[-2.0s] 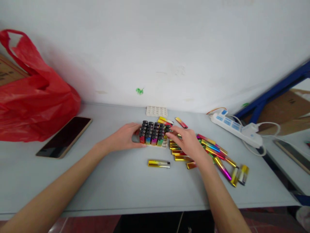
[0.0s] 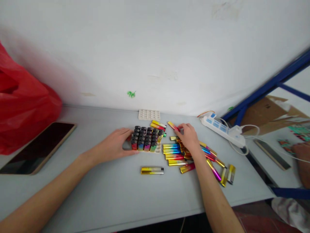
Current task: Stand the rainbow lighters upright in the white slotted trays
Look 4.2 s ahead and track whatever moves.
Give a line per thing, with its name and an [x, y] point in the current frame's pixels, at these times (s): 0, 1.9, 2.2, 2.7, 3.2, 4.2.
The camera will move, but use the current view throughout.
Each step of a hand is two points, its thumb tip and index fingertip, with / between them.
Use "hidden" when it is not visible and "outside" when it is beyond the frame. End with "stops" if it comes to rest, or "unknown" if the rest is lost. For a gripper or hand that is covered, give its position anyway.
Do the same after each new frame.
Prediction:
red and gold lighter: [174, 127] [174, 131] [169, 133] [161, 138] stops
right hand: [176, 130]/[177, 129] [177, 125]/[166, 131] [165, 133]/[167, 135] [161, 139]/[162, 141] [163, 138]/[169, 144] [177, 137]/[176, 135]

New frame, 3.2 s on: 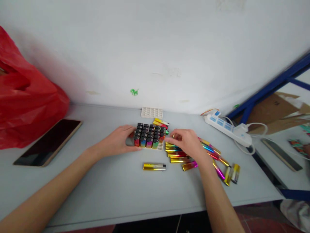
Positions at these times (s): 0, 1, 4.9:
white slotted tray filled with lighters: [148, 137] [149, 137] [135, 136]
blue and gold lighter: hidden [180, 136] [148, 139]
left hand: [142, 149]/[137, 137] [142, 149]/[136, 137] [129, 146]/[127, 133]
right hand: [165, 135]/[172, 141] [180, 135]/[178, 134] [157, 165]/[159, 164]

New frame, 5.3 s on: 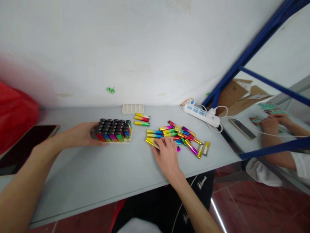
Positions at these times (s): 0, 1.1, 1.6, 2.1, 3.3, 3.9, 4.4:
white slotted tray filled with lighters: [114, 132] hidden [127, 134] stops
blue and gold lighter: [127, 133] hidden [140, 133] [141, 134] hidden hidden hidden
yellow and silver lighter: [154, 144] [159, 139] [159, 139] [159, 139] hidden hidden hidden
yellow and silver lighter: [206, 148] [204, 147] [202, 140] [175, 118] [152, 124] [142, 135] [138, 135]
right hand: [154, 146]/[154, 142] [199, 146]/[205, 140] [203, 141]/[205, 139] [181, 107]/[178, 112] [149, 122]/[156, 130] [141, 131]/[151, 137] [139, 139]/[143, 139]

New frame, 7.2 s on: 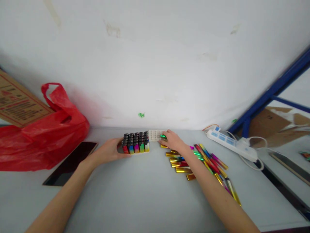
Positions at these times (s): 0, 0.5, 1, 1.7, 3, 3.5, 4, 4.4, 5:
white slotted tray filled with lighters: [136, 144] [135, 138] [148, 136] [165, 133] stops
mostly empty white slotted tray: [157, 135] [164, 148] [164, 154] [161, 153] [161, 157] stops
yellow and silver lighter: [147, 146] [145, 138] [158, 137] [174, 135] stops
green and gold lighter: [164, 137] [172, 150] [171, 156] [171, 155] [180, 146] [180, 147] [173, 145] [159, 147] [153, 149]
yellow and silver lighter: hidden [172, 165] [166, 172] stops
right hand: [159, 141]/[162, 137] [166, 153]/[169, 150] [167, 161]/[167, 157] [164, 156]/[165, 154] [172, 142]/[178, 154] [173, 142]/[178, 154] [170, 144]/[170, 149] [159, 148]/[161, 154] [153, 150]/[152, 150]

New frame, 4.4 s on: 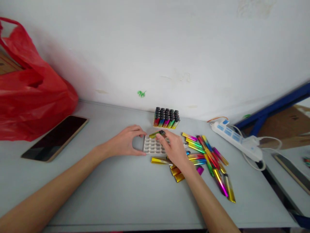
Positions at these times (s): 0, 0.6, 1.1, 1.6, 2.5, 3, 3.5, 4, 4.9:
green and gold lighter: [157, 134] [150, 135] stops
green and gold lighter: [194, 142] [194, 142] [194, 142] [194, 142] [191, 142] [192, 138] [173, 133] [173, 134] [173, 140]
right hand: [157, 134]/[159, 141] [149, 135]/[148, 135] [161, 131]/[163, 137] [197, 131]/[196, 138] [193, 145]/[191, 141] [189, 137]/[188, 135] [178, 131]/[175, 133] [173, 127]/[169, 134] [165, 134]/[172, 146]

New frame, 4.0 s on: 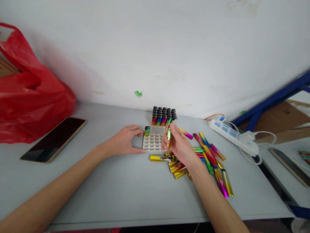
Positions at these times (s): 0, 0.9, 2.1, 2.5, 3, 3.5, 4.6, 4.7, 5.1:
green and gold lighter: [170, 131] [171, 137] [151, 135] [147, 134] stops
magenta and gold lighter: [186, 133] [186, 133] [186, 133] [186, 133] [186, 133] [185, 124] [174, 128] [174, 131] [175, 137]
right hand: [170, 124]/[166, 132] [163, 132]/[170, 143] [150, 135]/[153, 140] [152, 136]/[156, 139] [187, 135]/[188, 133] [183, 126]/[185, 125] [171, 127]/[170, 133] [167, 129]/[170, 138] [168, 132]/[173, 144]

